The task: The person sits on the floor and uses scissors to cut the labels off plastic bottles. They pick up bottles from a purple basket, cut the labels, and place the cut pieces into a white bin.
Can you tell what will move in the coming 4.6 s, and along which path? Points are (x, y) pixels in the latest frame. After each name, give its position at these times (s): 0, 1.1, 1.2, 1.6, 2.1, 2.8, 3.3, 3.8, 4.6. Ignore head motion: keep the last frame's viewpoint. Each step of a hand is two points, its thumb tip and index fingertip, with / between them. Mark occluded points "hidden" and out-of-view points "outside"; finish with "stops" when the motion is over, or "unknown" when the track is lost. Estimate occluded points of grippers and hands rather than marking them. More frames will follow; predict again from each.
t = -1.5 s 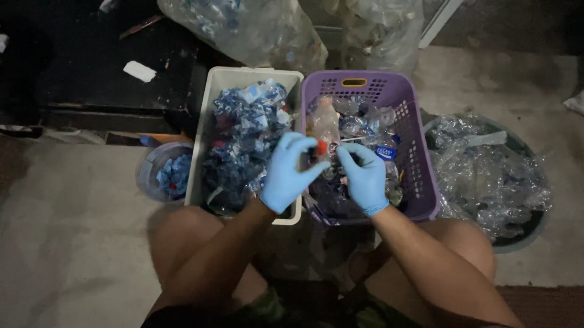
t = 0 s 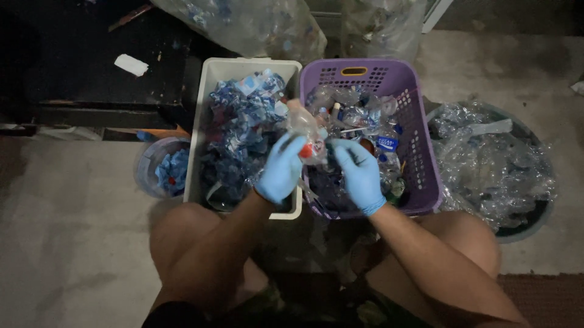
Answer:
small clear bottle with peach neck: (306, 132) (265, 109) (263, 108) (276, 110) (278, 112) (278, 112) (267, 109) (275, 111) (322, 122)
dark-handled scissors: (316, 200) (324, 174) (326, 174) (325, 172) (326, 170) (325, 171) (327, 178) (313, 196) (318, 200)
orange-red bottle label: (309, 149) (275, 127) (273, 125) (284, 129) (287, 130) (287, 130) (274, 123) (281, 129) (318, 137)
left hand: (311, 141)/(304, 129) (267, 118)/(263, 108) (268, 114)/(263, 102) (277, 123)/(275, 117) (280, 121)/(277, 109) (281, 119)/(279, 109) (262, 114)/(261, 106) (275, 123)/(272, 117) (325, 155)/(315, 140)
right hand: (335, 149)/(332, 144) (327, 190)/(319, 172) (329, 191)/(318, 176) (327, 187)/(319, 177) (329, 187)/(320, 176) (329, 187)/(322, 178) (331, 191)/(326, 177) (327, 202)/(329, 201) (326, 137)/(327, 136)

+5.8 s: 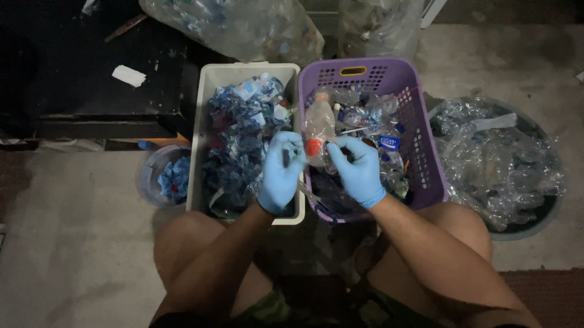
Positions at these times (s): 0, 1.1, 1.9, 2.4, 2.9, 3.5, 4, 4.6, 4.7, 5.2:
small clear bottle with peach neck: (319, 129) (314, 151) (322, 131) (312, 137) (313, 133) (327, 142) (302, 168) (287, 161) (287, 161) (291, 166)
orange-red bottle label: (314, 147) (315, 161) (315, 153) (309, 153) (313, 154) (260, 139) hidden hidden hidden hidden
left hand: (303, 147)/(301, 143) (314, 155)/(311, 153) (315, 155)/(316, 150) (310, 149)/(307, 141) (311, 153)/(309, 145) (263, 132)/(255, 128) (331, 164)/(334, 148) (298, 138)/(292, 139) (292, 140)/(291, 142) (296, 145)/(297, 153)
right hand: (329, 144)/(328, 148) (309, 175)/(314, 139) (325, 143)/(329, 131) (319, 145)/(328, 135) (310, 151)/(317, 135) (323, 163)/(325, 157) (294, 181)/(293, 169) (287, 175)/(293, 169) (286, 177)/(292, 172) (293, 174)/(298, 173)

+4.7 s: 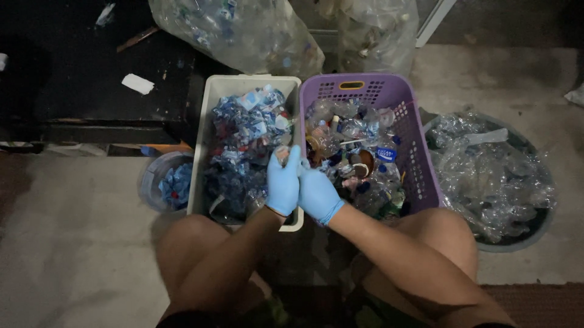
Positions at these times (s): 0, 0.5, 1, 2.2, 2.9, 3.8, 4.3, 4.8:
small clear bottle with peach neck: (294, 167) (295, 172) (311, 169) (488, 204) (481, 201) stops
larger clear water bottle: hidden hidden hidden hidden hidden (372, 204) (372, 171) (335, 163)
left hand: (296, 149)/(295, 151) (299, 154)/(300, 162) (311, 148)/(309, 145) (347, 196)/(349, 193) (347, 198)/(351, 191) (326, 213)/(329, 203) (341, 202)/(344, 185) (332, 186)/(329, 159)
right hand: (289, 185)/(295, 180) (295, 182)/(300, 181) (305, 184)/(310, 159) (494, 220)/(501, 220) (475, 167)/(476, 164) (393, 190)/(394, 182) (395, 167)/(398, 149) (347, 161)/(351, 137)

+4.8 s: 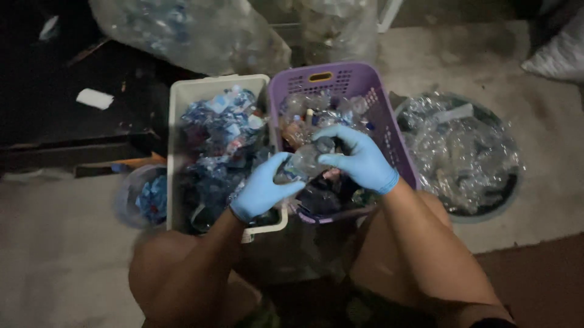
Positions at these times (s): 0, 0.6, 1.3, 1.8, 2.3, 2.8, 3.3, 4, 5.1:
dark-handled scissors: hidden (297, 209) (299, 206) (295, 167) (283, 166) (280, 168) (278, 166) (305, 187) (297, 202)
larger clear water bottle: (306, 161) (263, 152) (243, 142) (238, 141) (238, 140) (233, 138) (234, 138) (221, 133) (240, 143)
blue and yellow bottle label: (290, 170) (264, 133) (240, 125) (233, 123) (237, 125) (234, 123) (236, 124) (222, 120) (239, 128)
left hand: (306, 184)/(300, 157) (254, 135)/(272, 130) (226, 127)/(250, 114) (224, 131)/(242, 119) (239, 131)/(235, 123) (237, 126)/(231, 117) (239, 129)/(231, 116) (226, 119)/(220, 114) (239, 132)/(238, 125)
right hand: (316, 158)/(316, 133) (311, 145)/(306, 127) (305, 217)/(307, 204) (299, 182)/(297, 164) (289, 181)/(277, 178) (289, 183)/(276, 183) (290, 182)/(275, 180) (317, 198)/(317, 193) (297, 190)/(306, 186)

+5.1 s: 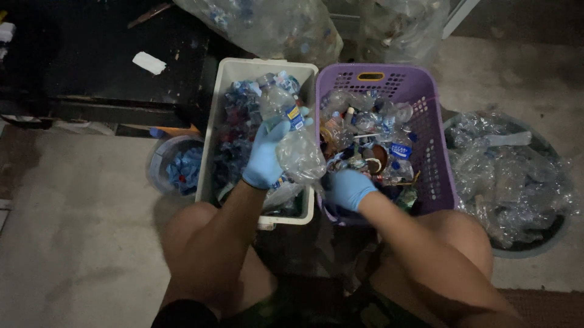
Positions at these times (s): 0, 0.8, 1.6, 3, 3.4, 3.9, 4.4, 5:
larger clear water bottle: (292, 133) (337, 151) (336, 154) (344, 139) (341, 144) (341, 147) (338, 155) (344, 146)
blue and yellow bottle label: (294, 118) (339, 134) (338, 136) (323, 136) (318, 136) (309, 138) (313, 144) (261, 119)
left hand: (293, 121)/(293, 113) (337, 153)/(327, 137) (311, 136)/(311, 133) (310, 133)/(307, 134) (321, 143)/(317, 131) (323, 142)/(320, 135) (331, 149)/(321, 133) (263, 117)/(260, 115)
right hand: (331, 188)/(340, 186) (339, 140)/(338, 140) (342, 143)/(345, 146) (341, 148)/(340, 132) (329, 151)/(336, 135) (328, 144)/(356, 112) (315, 166)/(339, 123) (336, 166)/(333, 142)

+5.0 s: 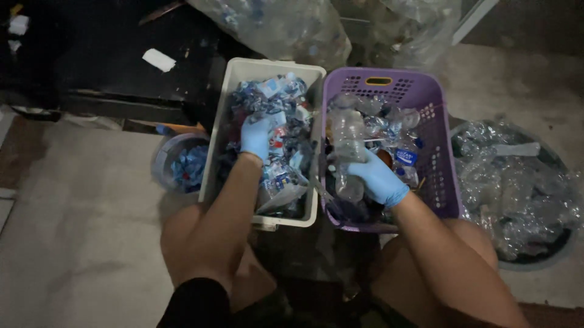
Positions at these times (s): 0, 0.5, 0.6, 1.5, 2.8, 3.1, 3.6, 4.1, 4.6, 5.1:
larger clear water bottle: (348, 150) (338, 151) (337, 153) (319, 153) (303, 152) (304, 157) (338, 135) (454, 139) (545, 173) (531, 172)
left hand: (268, 118)/(265, 117) (267, 98)/(245, 88) (277, 102)/(255, 88) (341, 149)/(329, 133) (313, 129)/(309, 128) (314, 144)/(311, 136) (332, 130)/(304, 109) (319, 153)/(321, 146) (324, 181)/(335, 169) (341, 189)/(352, 186)
right hand: (339, 170)/(337, 146) (324, 173)/(324, 156) (325, 173)/(324, 156) (304, 181)/(306, 172) (301, 192)/(303, 182) (304, 194)/(301, 189) (326, 176)/(337, 155) (441, 165)/(461, 153) (531, 177)/(553, 183) (529, 180)/(541, 167)

